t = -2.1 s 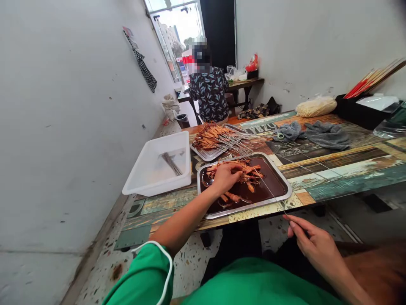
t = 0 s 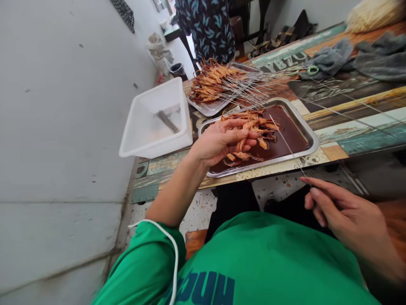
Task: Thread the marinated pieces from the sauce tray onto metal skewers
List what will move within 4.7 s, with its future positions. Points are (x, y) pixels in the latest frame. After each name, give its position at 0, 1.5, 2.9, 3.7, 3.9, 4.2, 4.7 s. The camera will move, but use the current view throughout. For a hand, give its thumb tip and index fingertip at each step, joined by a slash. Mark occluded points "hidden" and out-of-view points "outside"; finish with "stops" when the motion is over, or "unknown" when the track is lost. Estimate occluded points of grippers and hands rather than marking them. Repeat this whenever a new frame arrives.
thin metal skewer: (299, 168) (268, 172) stops
marinated squid piece: (244, 136) (226, 122) (230, 123) stops
left hand: (248, 131)/(249, 122) (232, 121)/(233, 117) (231, 118)/(233, 118) (231, 117)/(235, 118) (233, 118)/(235, 121) (235, 119)/(237, 122) (237, 120)/(239, 124)
right hand: (313, 191)/(302, 179) (282, 194)/(274, 182) (285, 193)/(275, 177) (285, 194)/(275, 179) (285, 193)/(275, 180) (284, 189)/(273, 182) (284, 186)/(272, 180)

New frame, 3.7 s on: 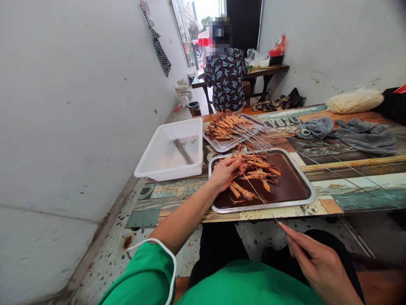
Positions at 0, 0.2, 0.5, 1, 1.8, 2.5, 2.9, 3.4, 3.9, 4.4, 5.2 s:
thin metal skewer: (271, 213) (272, 215) (273, 217) (273, 215) (274, 210) (275, 211) (271, 209) (269, 210) (266, 203) (266, 203) (265, 200)
left hand: (242, 160)/(244, 161) (244, 161)/(245, 163) (246, 163)/(247, 165) stops
right hand: (288, 243)/(278, 224) (289, 242)/(278, 225) (287, 237)/(275, 227) (287, 234)/(275, 224) (281, 225)/(271, 207) (283, 219)/(269, 207) (280, 225)/(268, 206) (273, 214)/(262, 202) (273, 217)/(265, 201) (269, 207)/(258, 198) (266, 199)/(258, 190)

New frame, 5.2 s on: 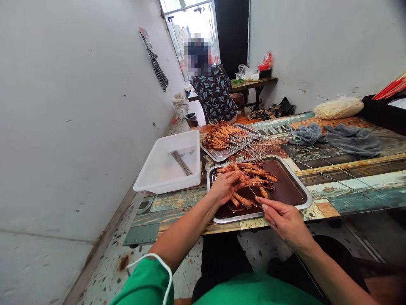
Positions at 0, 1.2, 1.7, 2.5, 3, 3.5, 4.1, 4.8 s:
right hand: (263, 206)/(255, 198) (265, 214)/(258, 205) (266, 215)/(259, 207) (259, 208)/(254, 202) (266, 209)/(256, 201) (265, 212)/(258, 204) stops

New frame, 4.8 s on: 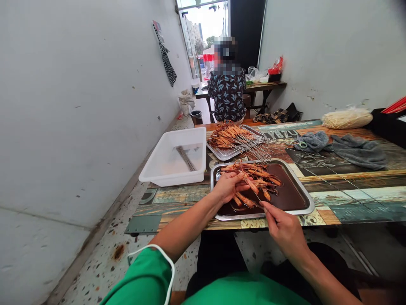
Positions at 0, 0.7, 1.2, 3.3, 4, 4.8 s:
thin metal skewer: (264, 206) (279, 209) (307, 206) (312, 186) (244, 138) hidden
marinated squid piece: (249, 182) (252, 174) (281, 175) (279, 153) (224, 133) hidden
right hand: (266, 212)/(258, 204) (295, 235)/(287, 220) (326, 225)/(311, 213) (319, 195)/(310, 189) (245, 144)/(246, 140) (334, 181)/(336, 178)

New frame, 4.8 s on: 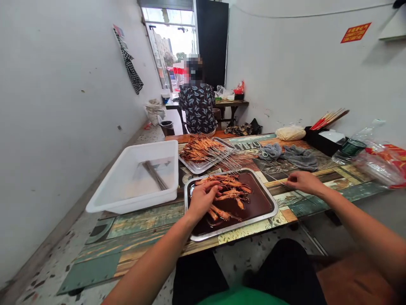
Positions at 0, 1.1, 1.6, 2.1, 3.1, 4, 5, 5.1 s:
thin metal skewer: (289, 180) (287, 208) (272, 233) (267, 231) (259, 237) (255, 233) stops
marinated squid piece: (221, 213) (222, 215) (226, 208) (230, 192) (226, 201) (223, 188) stops
left hand: (220, 186)/(221, 183) (221, 213)/(223, 213) (227, 209)/(224, 209) (229, 194)/(227, 192) (234, 201)/(230, 203) (225, 189)/(226, 184) (228, 189)/(227, 185) (228, 189)/(227, 185)
right hand: (288, 183)/(289, 180) (297, 208)/(293, 206) (281, 243)/(274, 241) (281, 253)/(272, 248) (274, 259)/(262, 244) (273, 264)/(262, 246) stops

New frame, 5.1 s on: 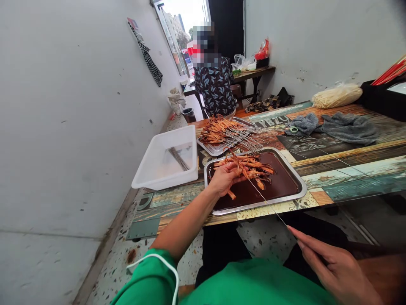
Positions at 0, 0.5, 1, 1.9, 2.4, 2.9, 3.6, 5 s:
right hand: (299, 247)/(286, 229) (300, 247)/(286, 227) (301, 245)/(286, 226) (301, 246)/(286, 226) (298, 234)/(283, 225) (292, 241)/(280, 223) (294, 232)/(279, 223) (287, 229)/(277, 214)

